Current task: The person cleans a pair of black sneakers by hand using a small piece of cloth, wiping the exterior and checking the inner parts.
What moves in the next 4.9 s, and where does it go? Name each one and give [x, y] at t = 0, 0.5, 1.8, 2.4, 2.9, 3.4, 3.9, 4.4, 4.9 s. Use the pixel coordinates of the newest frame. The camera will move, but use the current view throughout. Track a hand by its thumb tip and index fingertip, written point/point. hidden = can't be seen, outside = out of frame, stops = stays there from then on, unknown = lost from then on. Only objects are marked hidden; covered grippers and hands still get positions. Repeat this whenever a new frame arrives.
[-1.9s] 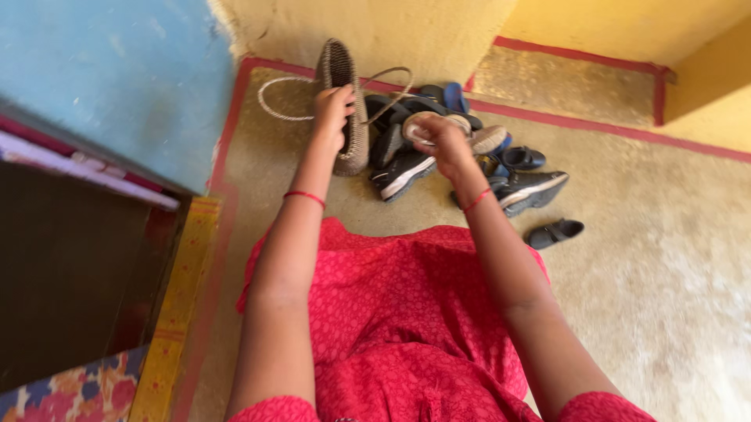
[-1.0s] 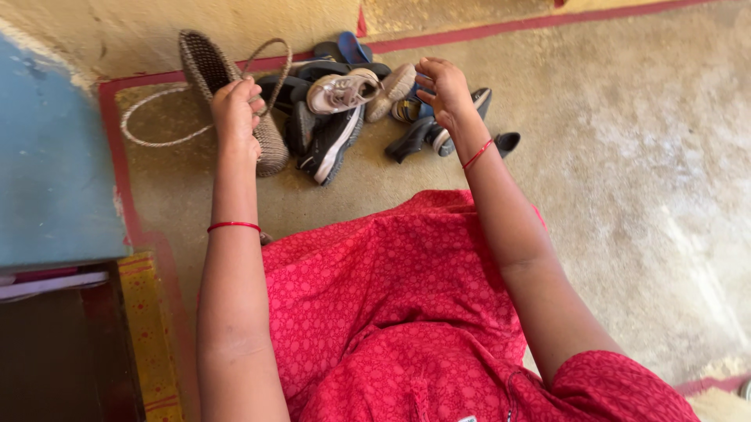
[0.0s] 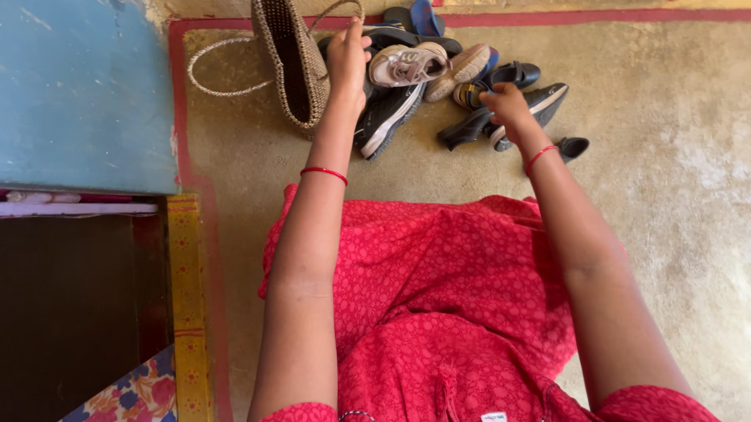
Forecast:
beige lace-up sneaker: [407, 66] [406, 59] [416, 120] [416, 120] [416, 120] [416, 120] [414, 120] [437, 108] [437, 108]
small black school shoe: [465, 129] [465, 129] [465, 129] [465, 129] [467, 118] [481, 118] [466, 96] stops
left hand: [354, 22]/[362, 27] [350, 15]/[357, 23] [346, 17]/[356, 32] [362, 12]/[367, 23] [347, 9]/[354, 23] [342, 5]/[350, 16] [369, 26]/[350, 23] [346, 79]/[338, 25] [352, 70]/[325, 16]
right hand: [482, 95]/[494, 87] [427, 75]/[448, 36] [452, 147]/[449, 120] [463, 201]/[473, 179] [458, 140]/[454, 114] [451, 128]/[454, 116] [385, 130]/[380, 102] [395, 132]/[381, 122] [412, 134]/[402, 126]

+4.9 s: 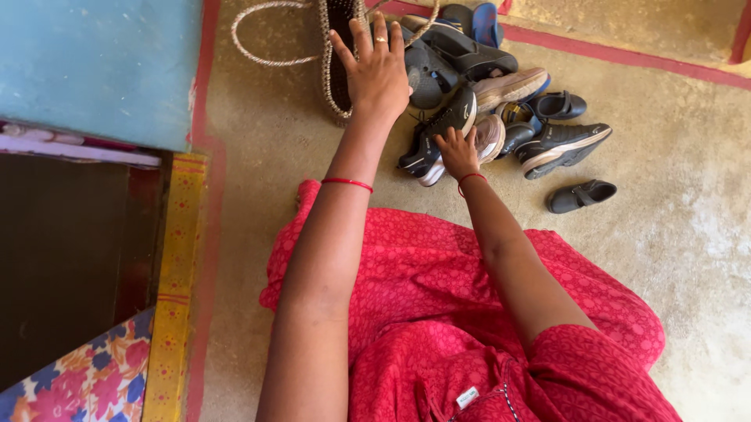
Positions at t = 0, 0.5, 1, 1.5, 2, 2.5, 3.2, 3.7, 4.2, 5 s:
woven basket bag: [340, 47] [340, 47] [343, 23] [322, 41] [314, 71] [316, 64] stops
beige lace-up sneaker: [489, 137] [489, 137] [489, 137] [489, 137] [489, 137] [489, 137] [489, 137] [489, 137] [489, 137] [516, 188]
small black school shoe: [413, 82] [401, 101] [399, 91] [399, 91] [399, 91] [415, 87] [371, 112] [373, 134] stops
small blue flip-flop: [431, 73] [431, 73] [431, 73] [431, 73] [431, 73] [431, 73] [431, 73] [411, 70] [389, 109] [389, 109]
left hand: [405, 84]/[391, 19] [385, 61]/[369, 11] [353, 49]/[335, 11] [357, 76]/[327, 12] [350, 75]/[320, 13] [351, 87]/[320, 25] [355, 103]/[340, 42] [358, 104]/[343, 42] [357, 107]/[343, 46] [395, 138]/[399, 85]
right hand: [444, 147]/[436, 135] [399, 118]/[411, 72] [366, 115]/[375, 93] [332, 119]/[337, 112] [351, 145]/[357, 137] [403, 101]/[419, 79] [371, 122]/[378, 88] [401, 105]/[430, 62] [435, 106]/[436, 86] [472, 192]/[490, 169]

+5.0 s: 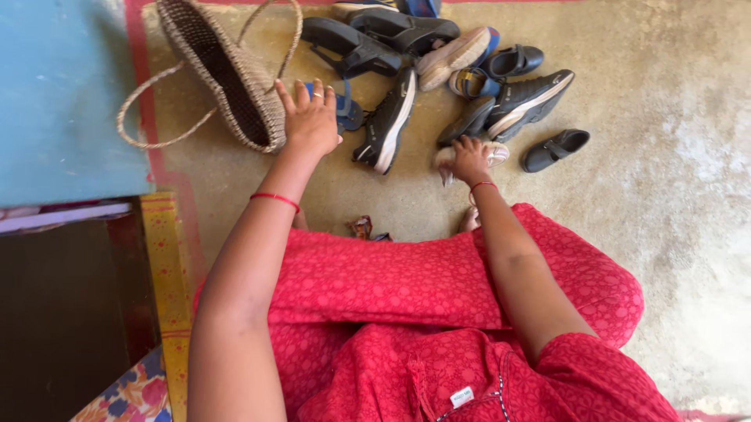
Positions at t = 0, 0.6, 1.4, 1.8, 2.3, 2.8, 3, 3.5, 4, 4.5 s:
beige lace-up sneaker: [472, 158] [454, 155] stops
orange and blue cloth: [367, 229] [366, 211] [445, 94] [417, 109] [400, 201] [333, 275] [313, 287] [301, 262] [254, 220] [275, 188]
left hand: [336, 138]/[326, 84] [381, 162]/[388, 156] [393, 155]/[381, 121] [425, 102]/[424, 78] [402, 121]/[391, 78] [348, 158]/[345, 111] [311, 145]/[322, 121] [342, 126]/[315, 81] [310, 113]/[281, 84] [318, 125]/[314, 104]
right hand: [438, 167]/[453, 139] [376, 215]/[366, 209] [458, 89]/[464, 76] [456, 53]/[461, 16] [430, 93]/[437, 20] [381, 105]/[359, 82] [382, 91]/[346, 84] [335, 96]/[310, 38] [309, 82]/[307, 68] [331, 51]/[345, 2]

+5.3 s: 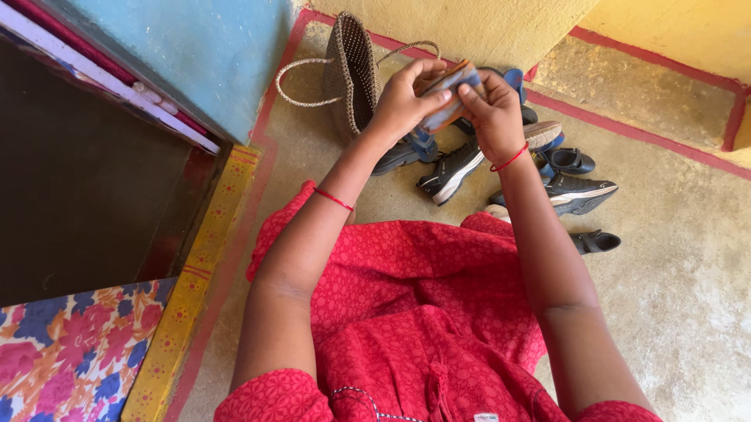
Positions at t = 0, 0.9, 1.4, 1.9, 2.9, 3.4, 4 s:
orange and blue cloth: [449, 96] [467, 105] [457, 119] [466, 128] [457, 118] [471, 111] [537, 70]
left hand: [449, 95]/[443, 68] [478, 119]/[474, 110] [473, 115]/[467, 108] [477, 125]/[474, 119] [465, 106]/[467, 105] [473, 105]/[475, 110] [546, 50]/[549, 59]
right hand: [465, 87]/[460, 78] [489, 86]/[486, 79] [474, 101]/[473, 92] [480, 121]/[478, 111] [476, 113]/[473, 99] [489, 161]/[497, 155] [542, 79]/[536, 77]

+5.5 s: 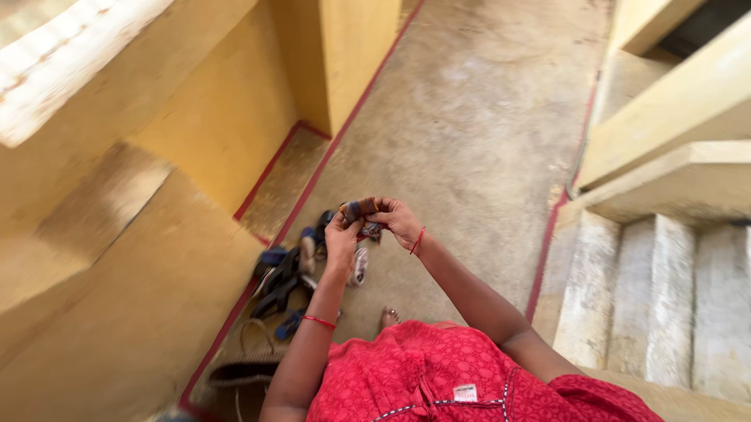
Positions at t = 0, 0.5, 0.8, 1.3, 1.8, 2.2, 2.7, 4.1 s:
black sneaker with white sole: [307, 282] [307, 282] [307, 282] [307, 282] [307, 282] [307, 282] [307, 282] [323, 268]
orange and blue cloth: [363, 216] [425, 234] [442, 246] [463, 260] [443, 256] [385, 231] [343, 230] [371, 260]
left hand: [360, 216]/[358, 206] [425, 232]/[424, 223] [438, 245]/[440, 237] [461, 257]/[463, 250] [441, 254]/[443, 247] [378, 236]/[376, 231] [340, 234]/[334, 230] [344, 269]/[334, 282]
right hand: [370, 216]/[364, 205] [433, 232]/[431, 224] [448, 248]/[447, 240] [469, 262]/[469, 256] [450, 258]/[450, 251] [387, 232]/[386, 222] [342, 230]/[334, 225] [373, 261]/[371, 254]

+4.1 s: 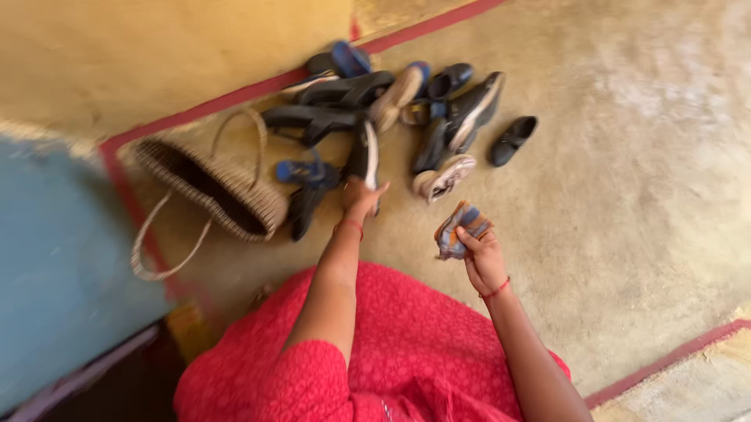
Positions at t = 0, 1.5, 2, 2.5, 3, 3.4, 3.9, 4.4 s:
black sneaker with white sole: [363, 158] [428, 202] [427, 209] [459, 249] [474, 245] [491, 242] [444, 199] [476, 229]
orange and blue cloth: [461, 230] [500, 252] [490, 236] [530, 226] [484, 262] [503, 214] [468, 239] [500, 211]
left hand: [388, 186]/[358, 186] [433, 233]/[416, 215] [435, 244]/[413, 227] [470, 267]/[459, 230] [478, 271]/[462, 248] [504, 284]/[486, 244] [466, 195]/[436, 205] [480, 200]/[472, 222]
right hand: [463, 236]/[466, 221] [506, 253]/[505, 236] [491, 239]/[486, 227] [520, 231]/[526, 209] [487, 273]/[495, 250] [499, 228]/[505, 207] [471, 248]/[470, 227] [492, 222]/[488, 200]

